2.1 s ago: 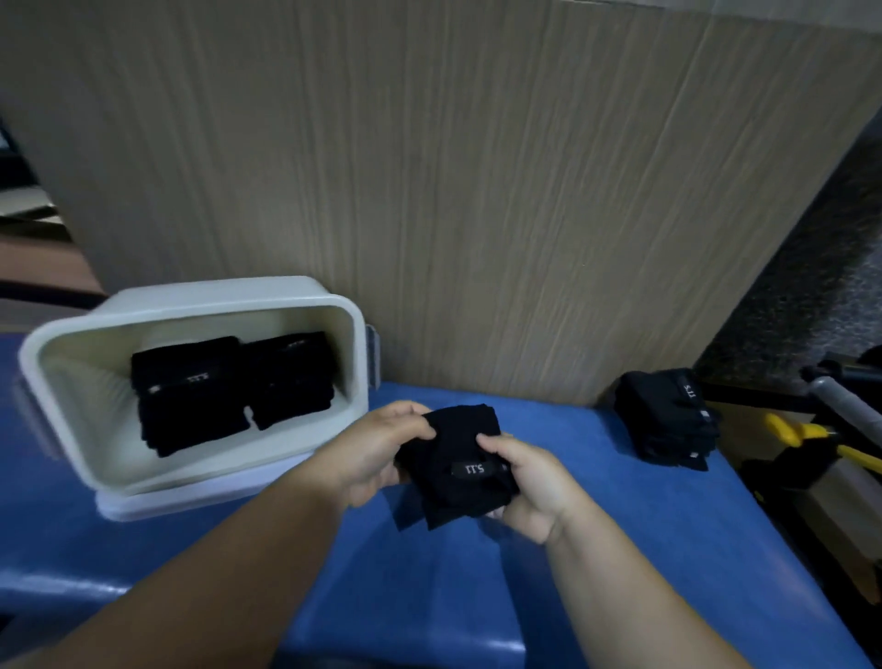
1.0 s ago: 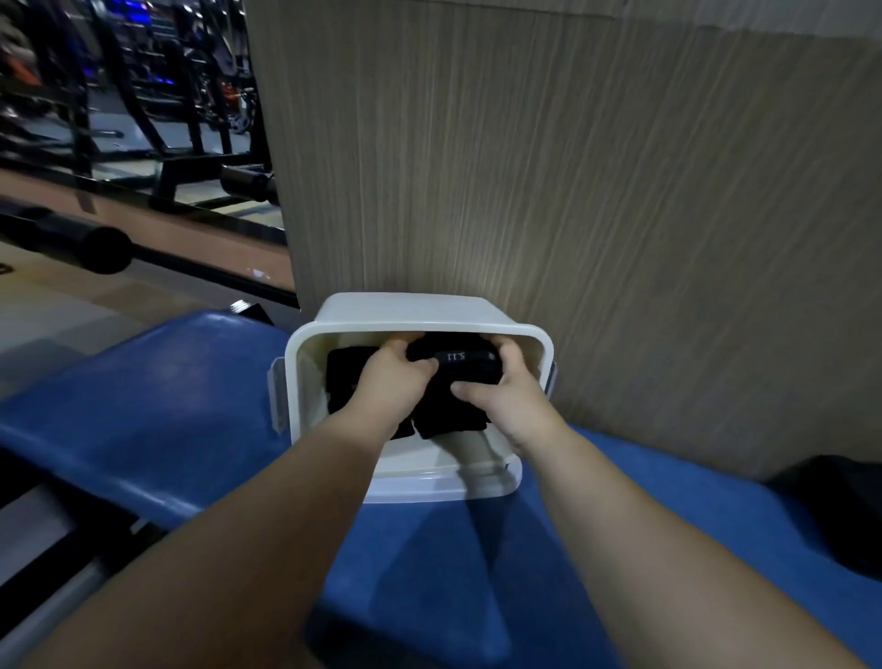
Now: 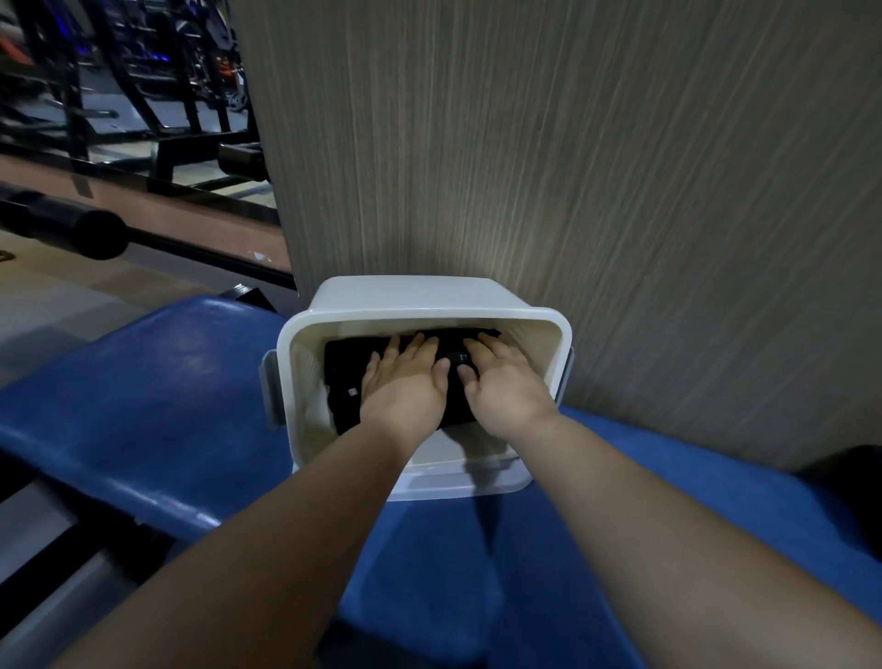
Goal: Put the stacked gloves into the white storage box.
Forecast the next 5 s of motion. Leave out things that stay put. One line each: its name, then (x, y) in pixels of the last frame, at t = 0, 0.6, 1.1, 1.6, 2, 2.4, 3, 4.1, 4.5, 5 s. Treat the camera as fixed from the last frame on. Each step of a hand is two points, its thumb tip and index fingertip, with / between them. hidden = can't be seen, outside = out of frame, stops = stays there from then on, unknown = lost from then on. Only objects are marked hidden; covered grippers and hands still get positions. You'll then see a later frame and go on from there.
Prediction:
folded black glove: (456, 359) (453, 347) (469, 344) stops
folded black glove: (857, 476) (857, 476) (857, 476) (857, 476) (857, 476) (852, 471) (879, 467) (531, 431) (447, 388) (396, 356)
left hand: (438, 353)/(432, 331) (440, 350)/(430, 325) (501, 408)/(482, 400) (710, 481)/(683, 492) (874, 511)/(840, 531) outside outside (528, 432)/(507, 409) (440, 411)/(436, 379) (367, 356)/(363, 322)
right hand: (463, 360)/(469, 332) (464, 354)/(469, 321) (541, 408)/(529, 400) (768, 493)/(753, 493) outside outside outside (594, 431)/(598, 438) (486, 362)/(515, 380) (404, 367)/(423, 324)

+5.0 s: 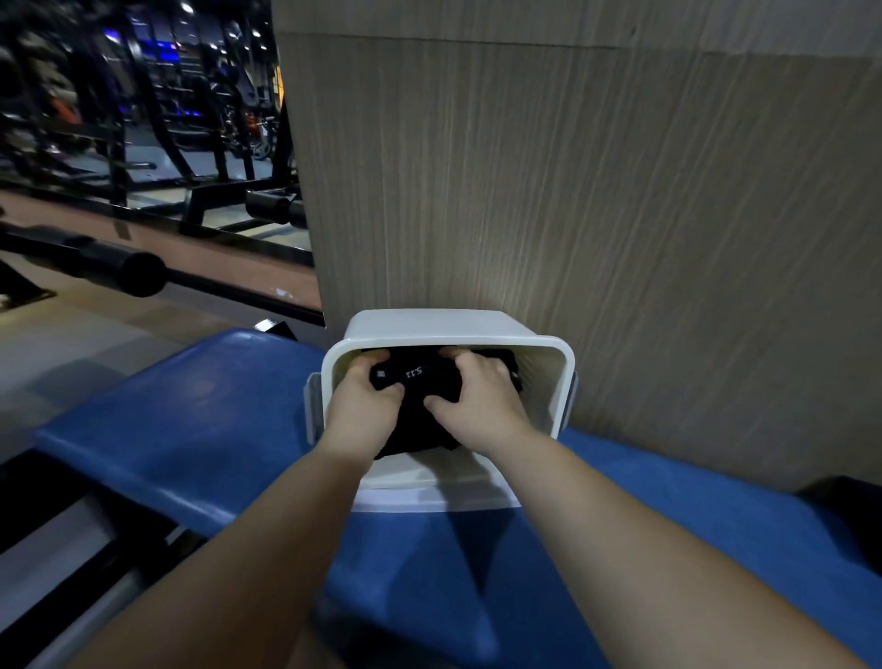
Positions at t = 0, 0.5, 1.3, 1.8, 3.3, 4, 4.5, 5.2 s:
folded black glove: (415, 382) (407, 384) (393, 372) (403, 365) hidden hidden (387, 375) (387, 375)
folded black glove: (852, 508) (852, 508) (852, 508) (852, 508) (877, 522) outside (745, 542) (507, 438)
left hand: (395, 379)/(392, 349) (398, 391)/(382, 355) (417, 386)/(415, 362) (426, 373)/(419, 347) outside/(873, 546) outside (768, 518)/(779, 513) (481, 432)/(461, 401)
right hand: (428, 388)/(443, 351) (422, 400)/(427, 354) (454, 384)/(450, 360) (459, 373)/(456, 349) outside outside (816, 514)/(784, 509) (534, 415)/(548, 426)

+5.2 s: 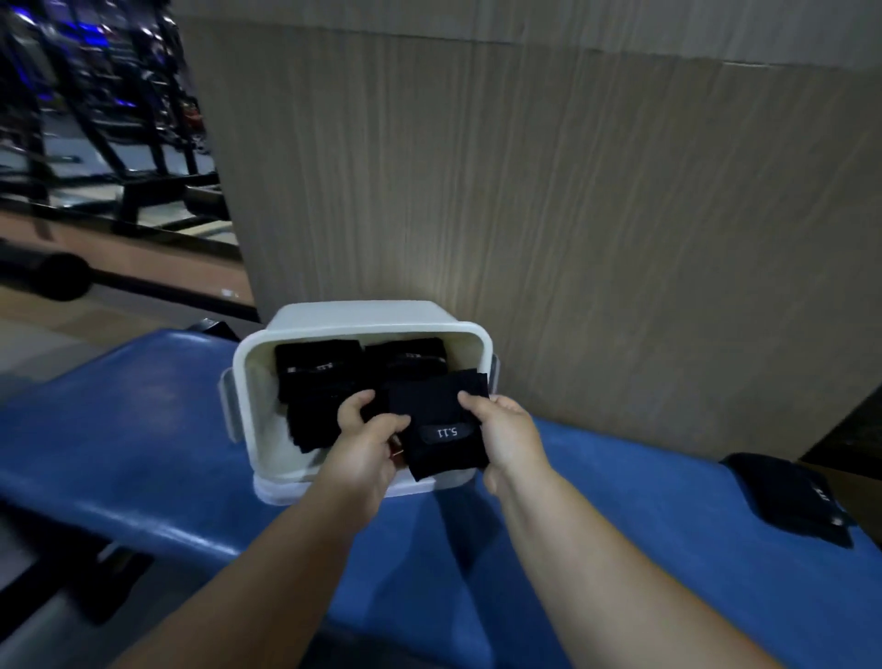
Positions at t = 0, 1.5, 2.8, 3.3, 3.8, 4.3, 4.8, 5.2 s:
folded black glove: (438, 423) (406, 369) (409, 366) (407, 367) (407, 367) (408, 363) (409, 363) (417, 360)
left hand: (401, 417)/(383, 389) (399, 344)/(390, 332) (394, 357)/(380, 325) (393, 378)/(384, 338) (392, 367)/(383, 336) (396, 367)/(385, 329) (399, 373)/(385, 335) (460, 416)/(450, 387)
right hand: (453, 398)/(466, 408) (426, 379)/(414, 331) (422, 368)/(423, 331) (419, 377)/(414, 340) (416, 363)/(412, 338) (421, 360)/(417, 329) (433, 361)/(427, 329) (495, 401)/(486, 392)

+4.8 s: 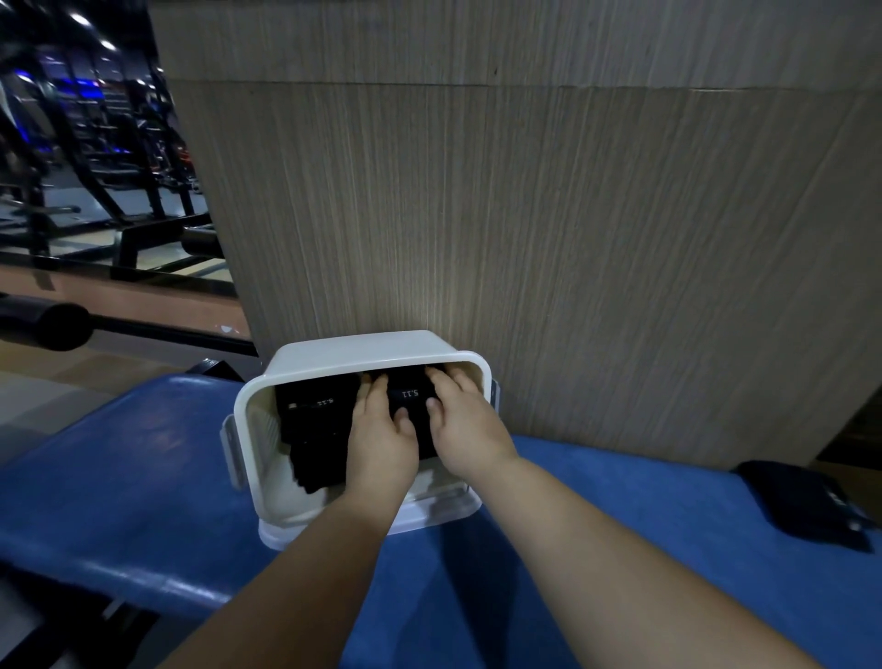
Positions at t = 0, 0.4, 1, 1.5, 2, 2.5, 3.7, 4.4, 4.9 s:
folded black glove: (805, 503) (805, 503) (805, 503) (788, 497) (739, 500) (629, 511) (326, 411) (331, 402) (331, 401)
left hand: (399, 406)/(383, 369) (463, 446)/(452, 417) (702, 503)/(686, 495) (786, 498)/(758, 485) (737, 490)/(715, 478) (610, 495)/(609, 469) (302, 409)/(296, 380) (332, 414)/(296, 371) (327, 410)/(301, 371)
right hand: (432, 393)/(425, 360) (497, 429)/(487, 419) (750, 501)/(742, 486) (832, 521)/(829, 495) (784, 519)/(758, 507) (662, 464)/(650, 476) (343, 389)/(350, 381) (349, 408)/(347, 366) (358, 405)/(350, 368)

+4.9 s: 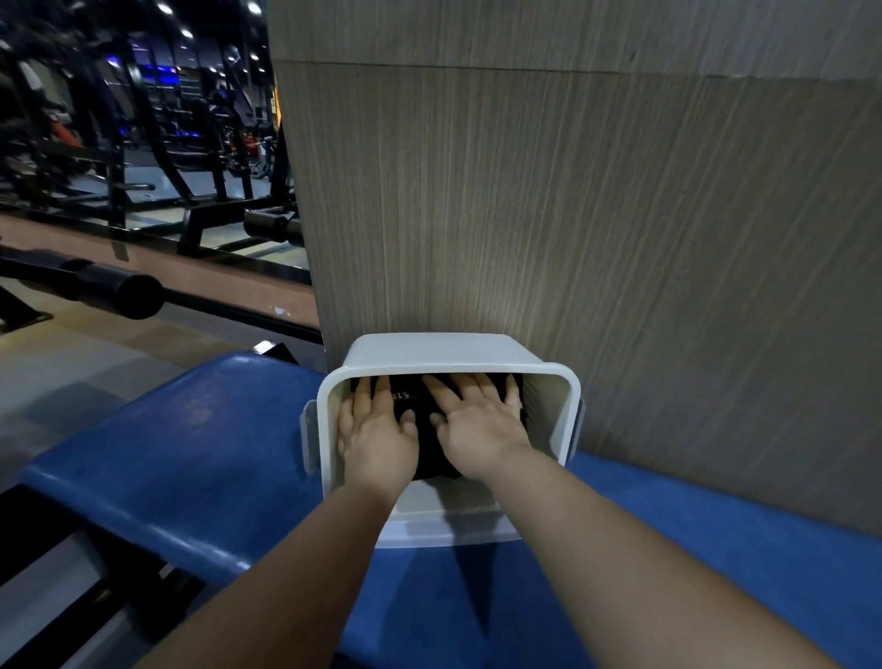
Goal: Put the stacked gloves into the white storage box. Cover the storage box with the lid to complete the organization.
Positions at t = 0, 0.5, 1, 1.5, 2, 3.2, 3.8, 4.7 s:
folded black glove: (407, 399) (406, 396) (714, 497) stops
white storage box: (446, 432) (446, 432) (446, 436) (442, 432) (484, 420) (811, 537) (796, 534) (798, 545)
left hand: (403, 408)/(378, 364) (405, 421)/(379, 365) (379, 471)/(370, 432) (341, 475)/(325, 463) (356, 444)/(360, 462) (669, 460)/(669, 494) (671, 451)/(661, 479) (653, 449)/(640, 476)
right hand: (435, 406)/(427, 366) (440, 407)/(434, 359) (540, 467)/(544, 449) (554, 463)/(559, 487) (624, 448)/(622, 486) outside outside outside

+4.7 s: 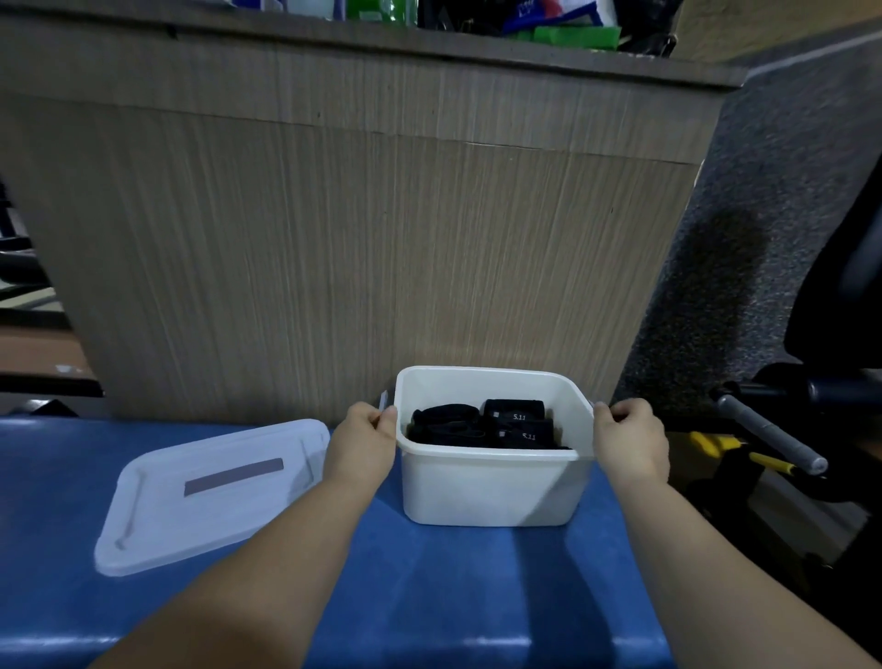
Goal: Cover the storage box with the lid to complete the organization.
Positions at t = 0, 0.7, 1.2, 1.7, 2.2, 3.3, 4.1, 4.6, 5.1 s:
translucent white box lid: (223, 490) (223, 490) (215, 484) (198, 480) (165, 409) (508, 387) (499, 409) stops
left hand: (387, 405)/(382, 428) (197, 442)/(193, 456) (133, 500)/(105, 511) (102, 497)/(85, 494) (55, 425)/(49, 417) (412, 384)/(399, 359) (409, 407)/(395, 398) (415, 399)/(398, 384) (417, 401)/(393, 381)
right hand: (605, 403)/(616, 412) (278, 401)/(287, 409) (308, 462)/(330, 447) (294, 458)/(308, 443) (276, 384)/(306, 362) (583, 386)/(597, 373) (570, 413)/(578, 428) (580, 411)/(584, 404) (581, 411)/(586, 401)

